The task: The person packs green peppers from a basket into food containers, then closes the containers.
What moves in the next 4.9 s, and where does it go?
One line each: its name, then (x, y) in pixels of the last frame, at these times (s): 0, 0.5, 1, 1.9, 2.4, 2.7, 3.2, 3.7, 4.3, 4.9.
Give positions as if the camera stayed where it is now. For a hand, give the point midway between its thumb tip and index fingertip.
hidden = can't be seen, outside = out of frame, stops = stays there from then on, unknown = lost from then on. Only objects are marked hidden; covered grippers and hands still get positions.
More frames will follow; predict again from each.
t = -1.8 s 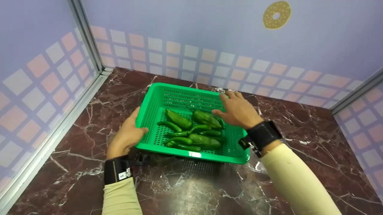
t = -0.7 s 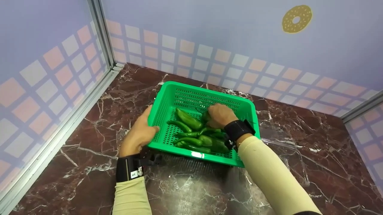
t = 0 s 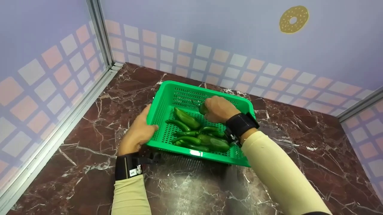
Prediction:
large wide green pepper: (204, 109) (208, 104) (221, 102) (264, 106) (282, 112) (287, 114) (293, 115) (293, 117) (290, 123) (287, 129)
right hand: (206, 113) (211, 109) (222, 108) (268, 113) (283, 120) (292, 121) (299, 121) (296, 125) (294, 131) (289, 135)

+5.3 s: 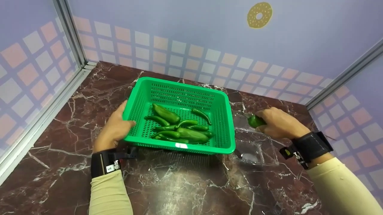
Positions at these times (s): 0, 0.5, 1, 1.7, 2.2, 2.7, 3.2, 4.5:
large wide green pepper: (257, 121) (254, 125) (252, 127) (250, 131) (249, 133) (248, 133) (248, 134) (248, 137)
right hand: (257, 127) (256, 130) (250, 130) (250, 135) (248, 136) (250, 137) (248, 139) (245, 140)

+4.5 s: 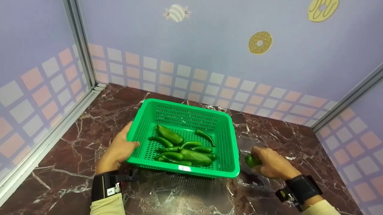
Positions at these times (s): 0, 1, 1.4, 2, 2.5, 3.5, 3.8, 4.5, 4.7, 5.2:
large wide green pepper: (253, 161) (248, 167) (248, 166) (248, 164) (247, 165) (246, 163) (245, 162) (245, 163) (245, 163) (248, 167)
right hand: (250, 163) (245, 166) (244, 167) (245, 168) (244, 167) (244, 164) (245, 164) (245, 164) (245, 164) (243, 138)

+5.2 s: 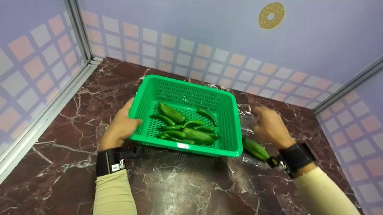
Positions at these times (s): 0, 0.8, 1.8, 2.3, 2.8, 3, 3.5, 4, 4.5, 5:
long thin dark green pepper: (208, 116) (201, 111) (204, 108) (212, 105) (223, 103) (228, 103) (241, 105) (252, 109) (259, 113) (265, 118)
right hand: (247, 118) (202, 109) (207, 110) (204, 105) (214, 102) (219, 101) (232, 103) (244, 107) (251, 110) (257, 115)

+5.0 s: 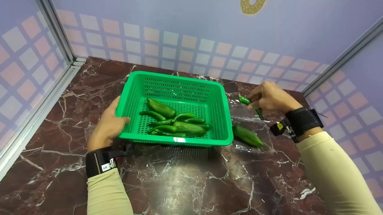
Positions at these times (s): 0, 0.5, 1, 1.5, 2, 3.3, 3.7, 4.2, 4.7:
long thin dark green pepper: (253, 105) (257, 109) (259, 114) (258, 120) (257, 123) (251, 125) (251, 126) (249, 127) (246, 129)
right hand: (244, 103) (248, 108) (250, 112) (249, 117) (249, 119) (254, 127) (254, 127) (253, 127) (245, 125)

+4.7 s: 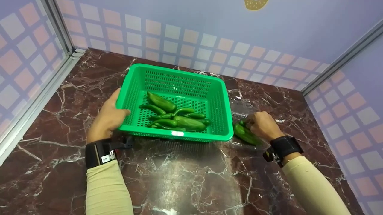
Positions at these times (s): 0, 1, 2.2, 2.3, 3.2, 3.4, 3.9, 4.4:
long thin dark green pepper: (245, 125) (252, 132) stops
small curved green pepper: (184, 110) (184, 110) (184, 110) (184, 110) (182, 112) (184, 111) (185, 102) (206, 93)
right hand: (245, 122) (248, 119) (183, 100) (182, 102) (184, 110) (185, 109) (188, 103) (209, 95)

